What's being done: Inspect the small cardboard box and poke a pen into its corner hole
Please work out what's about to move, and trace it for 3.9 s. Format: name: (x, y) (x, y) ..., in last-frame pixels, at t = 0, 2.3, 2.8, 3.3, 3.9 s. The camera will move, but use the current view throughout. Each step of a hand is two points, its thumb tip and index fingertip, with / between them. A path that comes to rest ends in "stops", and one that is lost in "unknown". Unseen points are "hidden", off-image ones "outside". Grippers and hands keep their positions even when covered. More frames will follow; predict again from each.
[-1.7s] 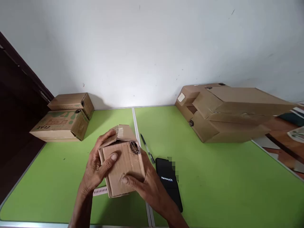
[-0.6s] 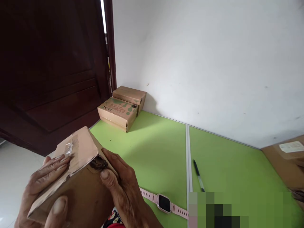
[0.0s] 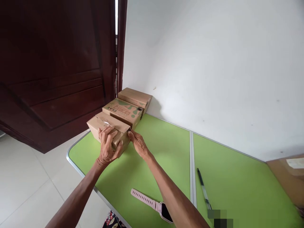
plain flat cardboard box with torn corner: hidden outside (205, 187) (219, 194) (229, 201)

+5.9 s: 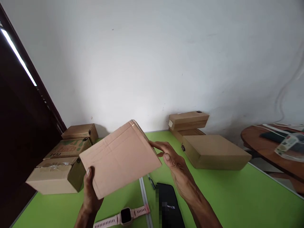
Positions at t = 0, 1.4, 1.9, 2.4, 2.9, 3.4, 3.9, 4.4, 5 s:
plain flat cardboard box with torn corner: (121, 158) (140, 153) (132, 152) (122, 166) (111, 167) (115, 161) (113, 160) (119, 162) (120, 163)
black and translucent pen: (152, 182) (152, 182) (152, 182) (152, 182) (152, 182) (152, 182) (152, 182) (150, 176) (153, 160)
left hand: (91, 164)/(98, 159) (97, 171)/(105, 145) (109, 174)/(99, 142) (105, 176)/(100, 139) (113, 166)/(106, 143) (118, 159)/(111, 144) (114, 158)/(109, 145) (116, 158)/(111, 144) (120, 155)/(112, 141)
right hand: (163, 152)/(148, 142) (169, 150)/(159, 143) (164, 153)/(149, 149) (147, 159)/(132, 170) (114, 153)/(117, 147) (121, 152)/(120, 147) (119, 162)/(116, 149) (151, 164)/(143, 166) (154, 153)/(151, 157)

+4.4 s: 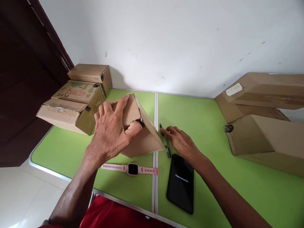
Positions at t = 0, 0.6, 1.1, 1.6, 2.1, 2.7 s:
plain flat cardboard box with torn corner: (138, 128) (138, 128) (132, 125) (132, 122) stops
black and translucent pen: (165, 141) (179, 129) (197, 136) (180, 131) (184, 134) (199, 137)
left hand: (135, 123)/(128, 99) (142, 121)/(131, 95) (139, 121)/(127, 93) stops
right hand: (173, 133)/(161, 131) (184, 122)/(179, 126) (150, 118)/(151, 114) (142, 115)/(141, 113) (142, 118)/(141, 115) (150, 119)/(150, 116)

